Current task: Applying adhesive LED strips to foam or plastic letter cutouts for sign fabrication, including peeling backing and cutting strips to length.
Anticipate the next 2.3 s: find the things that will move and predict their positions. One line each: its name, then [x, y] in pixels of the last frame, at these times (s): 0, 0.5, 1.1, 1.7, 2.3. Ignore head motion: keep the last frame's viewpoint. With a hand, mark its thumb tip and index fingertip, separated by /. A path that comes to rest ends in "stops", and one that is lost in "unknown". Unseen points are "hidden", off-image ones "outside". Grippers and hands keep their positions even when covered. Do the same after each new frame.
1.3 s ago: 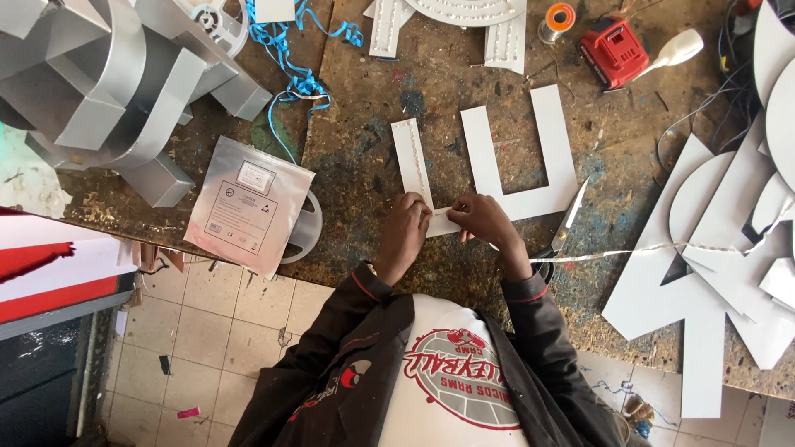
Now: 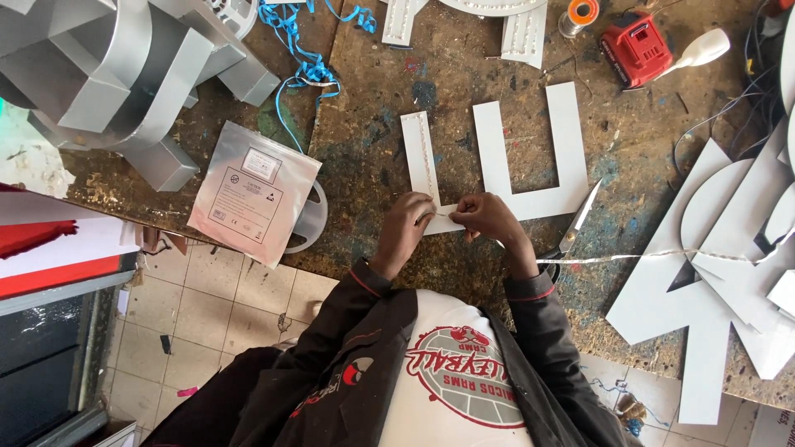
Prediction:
white LED strip: [447, 212] [448, 208] [448, 209] [465, 207] [482, 224]
right hand: [448, 219]/[458, 222] [450, 214]/[457, 219] [449, 212]/[457, 219] [474, 214]/[492, 226] [517, 238]/[517, 240]

